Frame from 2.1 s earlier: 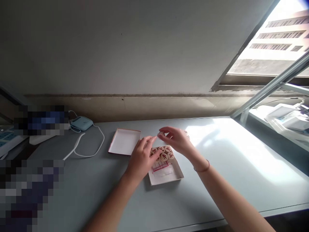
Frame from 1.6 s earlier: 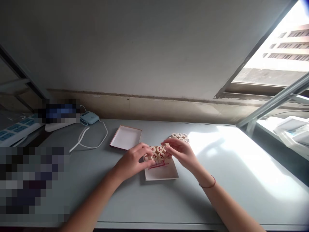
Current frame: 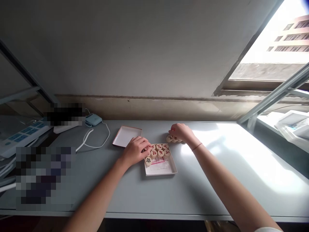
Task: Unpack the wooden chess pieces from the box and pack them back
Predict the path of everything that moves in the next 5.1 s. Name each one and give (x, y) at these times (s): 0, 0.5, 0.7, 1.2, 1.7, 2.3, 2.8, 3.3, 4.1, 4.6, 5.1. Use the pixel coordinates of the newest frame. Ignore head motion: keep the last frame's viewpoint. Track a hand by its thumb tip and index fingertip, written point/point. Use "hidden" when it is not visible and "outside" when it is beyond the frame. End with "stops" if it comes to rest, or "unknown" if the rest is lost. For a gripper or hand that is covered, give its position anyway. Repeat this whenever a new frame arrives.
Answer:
round wooden chess piece: hidden hidden hidden (148, 153) (158, 163) hidden hidden hidden hidden hidden hidden
round wooden chess piece: hidden hidden (159, 139) (158, 149) (168, 141) (157, 158) (158, 152) stops
round wooden chess piece: hidden hidden hidden hidden hidden hidden hidden hidden (168, 139) (170, 138) (166, 160)
left hand: (149, 148)/(150, 148) (150, 148)/(151, 148) (155, 152)/(155, 141) (157, 155)/(159, 149) (156, 166)/(154, 165) (156, 167)/(158, 148) (156, 166)/(160, 151) (155, 162)/(160, 160) (164, 152)/(164, 140) (162, 161)/(165, 160) (166, 181)/(165, 149)
right hand: (171, 132)/(172, 132) (169, 132)/(169, 129) (159, 139)/(158, 136) (161, 147)/(158, 148) (166, 146)/(162, 144) (156, 164)/(153, 162) (161, 153)/(160, 154) (178, 131)/(178, 131) (167, 136)/(166, 133) (172, 138)/(170, 139) (169, 162)/(165, 161)

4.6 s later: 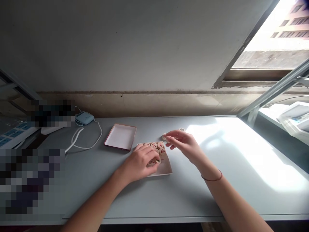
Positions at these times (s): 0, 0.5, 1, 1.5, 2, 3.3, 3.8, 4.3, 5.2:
cardboard box tray: (155, 160) (155, 160) (154, 157) (153, 154) stops
round wooden chess piece: (165, 137) (161, 161) hidden hidden hidden (154, 152) stops
round wooden chess piece: hidden hidden hidden hidden (164, 140) (162, 152) stops
round wooden chess piece: hidden (165, 136) (165, 136) (165, 136) (165, 136) (165, 136) hidden hidden (144, 141)
left hand: (156, 162)/(159, 162) (160, 183)/(160, 148) (156, 178)/(156, 143) (156, 172)/(154, 139) (160, 152)/(160, 141) (146, 167)/(146, 169) (146, 165)/(143, 169) (146, 150)/(150, 144) (143, 139)/(142, 138)
right hand: (167, 138)/(165, 138) (163, 163)/(159, 162) (156, 160)/(157, 163) (176, 127)/(180, 130) (163, 138)/(163, 140) (163, 155)/(163, 156) (165, 138)/(161, 139) (164, 138)/(163, 136) (239, 179)/(233, 169)

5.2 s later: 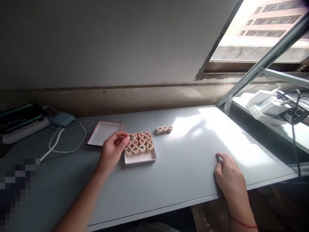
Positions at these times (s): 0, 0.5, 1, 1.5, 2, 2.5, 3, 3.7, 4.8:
round wooden chess piece: (132, 138) (125, 141) (127, 139) (126, 142) (131, 159) hidden hidden hidden (131, 156)
round wooden chess piece: (159, 129) (159, 129) (159, 129) (159, 129) (159, 129) (159, 129) (160, 130) (145, 139) (145, 152)
left hand: (129, 137)/(128, 136) (120, 138)/(125, 137) (121, 138)/(127, 137) (125, 146)/(130, 146) (129, 157)/(136, 160) (132, 158)/(135, 161) (133, 162)/(137, 155) (137, 150)/(142, 145) (137, 155)/(138, 152)
right hand: (218, 162)/(214, 154) (163, 153)/(160, 156) (131, 163)/(128, 160) (134, 163)/(132, 166) (145, 139)/(147, 146) (163, 123)/(162, 123) (158, 132)/(155, 129) (143, 142)/(144, 140) (148, 155)/(143, 154)

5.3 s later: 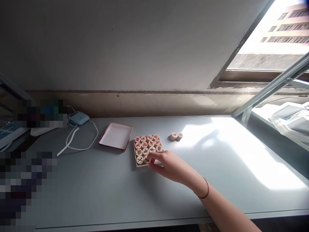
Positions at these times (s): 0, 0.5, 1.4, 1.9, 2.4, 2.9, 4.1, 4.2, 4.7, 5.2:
round wooden chess piece: (174, 135) (173, 136) (166, 136) (166, 146) (157, 156) hidden hidden hidden hidden hidden
round wooden chess piece: (180, 135) (180, 135) (180, 135) (180, 135) (180, 135) (181, 135) (163, 141) (165, 140) (168, 141) (168, 145)
right hand: (152, 164)/(150, 166) (174, 139)/(168, 133) (164, 138)/(166, 129) (167, 150)/(160, 148) (155, 162)/(157, 162) (177, 134)/(178, 126) (160, 141)/(161, 140) (162, 140)/(162, 139) (166, 143)/(163, 140) (168, 149)/(164, 147)

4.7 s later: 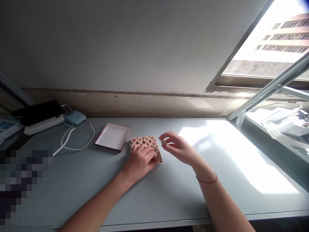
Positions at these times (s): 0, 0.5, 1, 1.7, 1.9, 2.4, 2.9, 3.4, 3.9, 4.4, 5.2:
printed cardboard box lid: (113, 137) (113, 137) (113, 137) (137, 122) (146, 126) (145, 145) (144, 143) stops
round wooden chess piece: (164, 142) (164, 146) (156, 156) (153, 154) stops
left hand: (156, 159)/(155, 161) (159, 161)/(157, 161) (151, 164)/(151, 152) (125, 129)/(127, 132) (128, 129)/(131, 129) (130, 144)/(131, 144) (131, 145)/(131, 145) (124, 131)/(123, 137) (127, 129)/(126, 134) (127, 131)/(125, 135) (128, 129)/(127, 134)
right hand: (162, 144)/(160, 142) (164, 151)/(160, 149) (160, 162)/(157, 159) (156, 142)/(158, 130) (159, 138)/(161, 125) (155, 146)/(153, 143) (154, 150)/(151, 141) (164, 136)/(164, 140) (160, 130)/(161, 136) stops

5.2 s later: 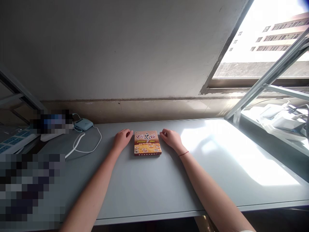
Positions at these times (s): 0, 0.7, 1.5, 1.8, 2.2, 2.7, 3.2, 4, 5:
printed cardboard box lid: (147, 142) (146, 139) (122, 136) (121, 142) (118, 144) stops
round wooden chess piece: (152, 134) (152, 134) (152, 134) (152, 134) (152, 134) (152, 134) (152, 135) (161, 125) (162, 130)
left hand: (132, 132)/(131, 137) (156, 153)/(157, 138) (114, 133)/(108, 138) (116, 135)/(112, 139) (133, 137)/(134, 132) (135, 136)/(134, 135) (136, 136)/(135, 138) (131, 133)/(134, 135) (135, 138)/(135, 138)
right hand: (162, 133)/(163, 137) (157, 127)/(153, 128) (157, 132)/(154, 134) (158, 133)/(154, 133) (158, 134)/(154, 133) (155, 135)/(151, 136) (155, 135)/(151, 135) (162, 128)/(160, 127) (163, 133)/(161, 131)

